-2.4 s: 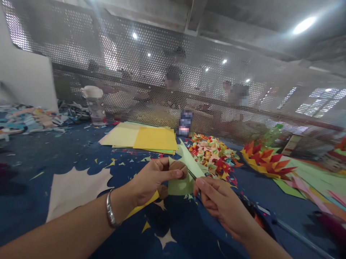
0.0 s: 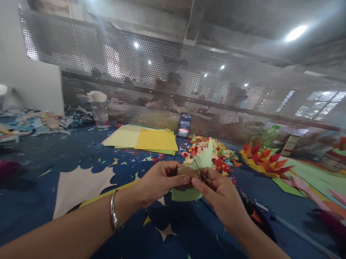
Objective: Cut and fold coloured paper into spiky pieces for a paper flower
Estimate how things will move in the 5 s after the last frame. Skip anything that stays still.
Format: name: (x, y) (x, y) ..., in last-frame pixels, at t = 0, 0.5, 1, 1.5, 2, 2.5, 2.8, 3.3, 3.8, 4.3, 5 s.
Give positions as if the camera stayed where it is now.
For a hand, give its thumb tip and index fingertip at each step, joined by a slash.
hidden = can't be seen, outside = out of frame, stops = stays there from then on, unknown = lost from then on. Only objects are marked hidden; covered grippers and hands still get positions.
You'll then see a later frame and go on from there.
small metal snips: (200, 171) (194, 174) (195, 173) (195, 173) (195, 173) (196, 171) (193, 173) (191, 178) (195, 171) (197, 168) (203, 165)
light green paper sheet: (196, 173) (200, 172) (201, 170) (202, 169) (202, 170) (204, 170) (201, 170) (199, 171) (198, 174) (193, 185) (182, 184)
large brown cardboard disc: (185, 178) (183, 170) (185, 173) (183, 173) (184, 174) (183, 172) (183, 176) (180, 182) (178, 185) (177, 221) (164, 216)
left hand: (194, 179)/(191, 179) (188, 171)/(189, 173) (191, 176)/(190, 178) (189, 175)/(187, 178) (189, 177)/(189, 180) (188, 178)/(184, 182) (188, 183)/(184, 186) (184, 190)/(186, 193) (184, 195)/(182, 194) (183, 217)/(179, 201) (177, 177)/(169, 166)
right hand: (195, 178)/(196, 183) (197, 175)/(199, 188) (198, 176)/(200, 191) (198, 177)/(204, 193) (198, 177)/(205, 194) (199, 175)/(205, 191) (197, 177)/(206, 193) (195, 182)/(207, 197) (198, 175)/(204, 190) (199, 174)/(204, 185) (201, 171)/(203, 179)

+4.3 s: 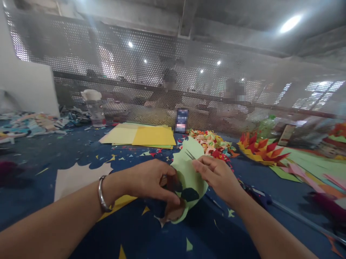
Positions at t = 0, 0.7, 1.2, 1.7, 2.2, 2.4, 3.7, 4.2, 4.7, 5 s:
light green paper sheet: (189, 173) (178, 174) stops
large brown cardboard disc: (174, 209) (162, 205) stops
pale pink scalloped paper sheet: (77, 179) (77, 179) (77, 179) (77, 179) (77, 179) (85, 182) (82, 190) (84, 158) (86, 123) (157, 160)
left hand: (179, 203)/(176, 190) (173, 167)/(165, 159) (153, 163)/(145, 161) (141, 155)/(143, 146) (103, 170)/(103, 167) (102, 168)/(106, 163) (103, 171)/(107, 164) unknown
right hand: (194, 162)/(199, 174) (196, 160)/(199, 168) (194, 162)/(201, 170) (193, 163)/(200, 171) (193, 162)/(199, 171) (194, 162)/(200, 170) (194, 162)/(200, 170) (193, 163)/(201, 171) (194, 160)/(195, 167) (191, 163)/(193, 166)

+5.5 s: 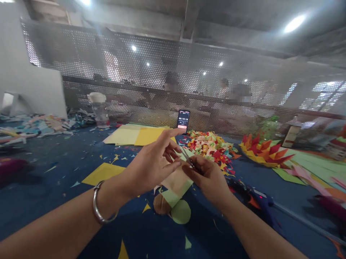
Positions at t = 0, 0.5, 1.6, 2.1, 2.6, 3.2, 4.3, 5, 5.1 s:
small metal snips: (190, 161) (200, 159) (201, 155) (206, 148) (208, 150) (213, 147) (222, 146) stops
light green paper sheet: (173, 196) (173, 196) (173, 196) (173, 196) (173, 196) (178, 185) (145, 139) (132, 146) (132, 146)
pale pink scalloped paper sheet: (177, 178) (181, 165) (179, 164) (181, 164) (187, 159) (190, 155) (199, 149) stops
left hand: (178, 161)/(183, 130) (173, 161)/(174, 150) (177, 156)/(177, 164) (175, 163)/(171, 170) (170, 157)/(170, 156) (171, 170)/(168, 154) (136, 139)/(132, 132) (161, 155)/(161, 153) (165, 159)/(166, 157)
right hand: (184, 166)/(186, 169) (192, 159)/(192, 160) (193, 158)/(195, 162) (200, 153)/(199, 157) (200, 154)/(203, 160) (205, 151)/(210, 158) (212, 148)/(218, 157) stops

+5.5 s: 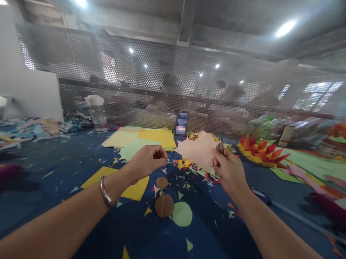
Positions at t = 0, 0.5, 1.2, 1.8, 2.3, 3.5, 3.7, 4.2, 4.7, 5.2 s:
small metal snips: (221, 147) (219, 147) (218, 148) (212, 148) (209, 149) (212, 147) (213, 146) (212, 147) (206, 152) (202, 152)
small brown cardboard disc: (162, 183) (162, 183) (162, 183) (162, 183) (162, 183) (162, 183) (161, 184) (170, 175) (190, 163) (184, 161)
pale pink scalloped paper sheet: (198, 150) (198, 151) (197, 152) (189, 155) (178, 160) (187, 157) (188, 155) (187, 150) (178, 144) (178, 145)
left hand: (167, 162)/(167, 161) (176, 166)/(175, 165) (182, 168)/(182, 170) (176, 159)/(165, 145) (169, 158)/(171, 153) (167, 157)/(167, 152) (167, 181)/(167, 173) (174, 174)/(173, 166) (187, 163)/(190, 165) (185, 161)/(185, 162)
right hand: (212, 149)/(217, 157) (210, 150)/(215, 157) (209, 150)/(214, 158) (205, 152)/(209, 158) (203, 153)/(203, 158) (205, 153)/(208, 159) (206, 152)/(209, 159) (205, 153)/(206, 159) (198, 156)/(199, 161) (196, 156)/(195, 161)

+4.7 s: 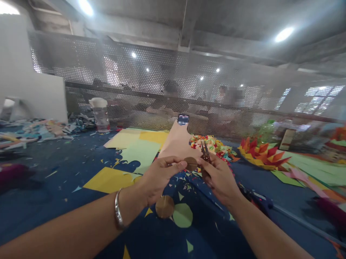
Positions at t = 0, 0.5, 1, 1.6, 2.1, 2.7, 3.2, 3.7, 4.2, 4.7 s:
small metal snips: (206, 153) (202, 154) (199, 156) (196, 159) (195, 160) (199, 157) (191, 164) (191, 168) (189, 172) (198, 163)
small brown cardboard disc: (190, 163) (185, 162) (186, 166) (185, 168) (185, 169) (186, 166) (182, 168) (181, 169) (179, 174) (179, 170)
pale pink scalloped paper sheet: (178, 145) (179, 147) (180, 149) (181, 146) (181, 147) (181, 149) (178, 150) stops
left hand: (188, 164)/(190, 166) (185, 162)/(185, 164) (185, 162)/(189, 163) (185, 165)/(185, 159) (185, 165)/(184, 157) (188, 162)/(191, 166) (187, 162)/(189, 165) (180, 158)/(184, 168) (184, 167)/(184, 174) (184, 168)/(184, 169)
right hand: (198, 157)/(199, 163) (197, 157)/(195, 163) (191, 163)/(191, 161) (189, 167)/(191, 164) (189, 168)/(190, 167) (193, 163)/(192, 163) (185, 173)/(188, 161) (185, 177)/(185, 165) (184, 182)/(181, 169) (190, 168)/(191, 164)

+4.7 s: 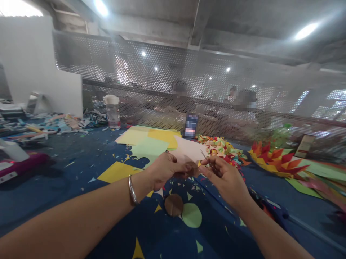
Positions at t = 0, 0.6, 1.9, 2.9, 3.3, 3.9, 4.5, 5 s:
small metal snips: (210, 163) (209, 163) (208, 161) (202, 168) (201, 166) (203, 163) stops
small brown cardboard disc: (191, 169) (193, 169) (195, 168) (188, 154) (193, 159) stops
pale pink scalloped paper sheet: (189, 151) (189, 153) (194, 149) (179, 136) (186, 139) (188, 138) (192, 139) (191, 138)
left hand: (196, 168)/(195, 169) (198, 170)/(197, 170) (202, 170)/(201, 171) (192, 154)/(193, 152) (196, 158)/(197, 161) (197, 159)/(199, 160) (198, 158)/(200, 163) (198, 159)/(201, 162)
right hand: (202, 168)/(202, 165) (200, 169)/(200, 170) (200, 169)/(202, 170) (206, 161)/(203, 171) (206, 161)/(205, 175) (206, 161)/(208, 176) stops

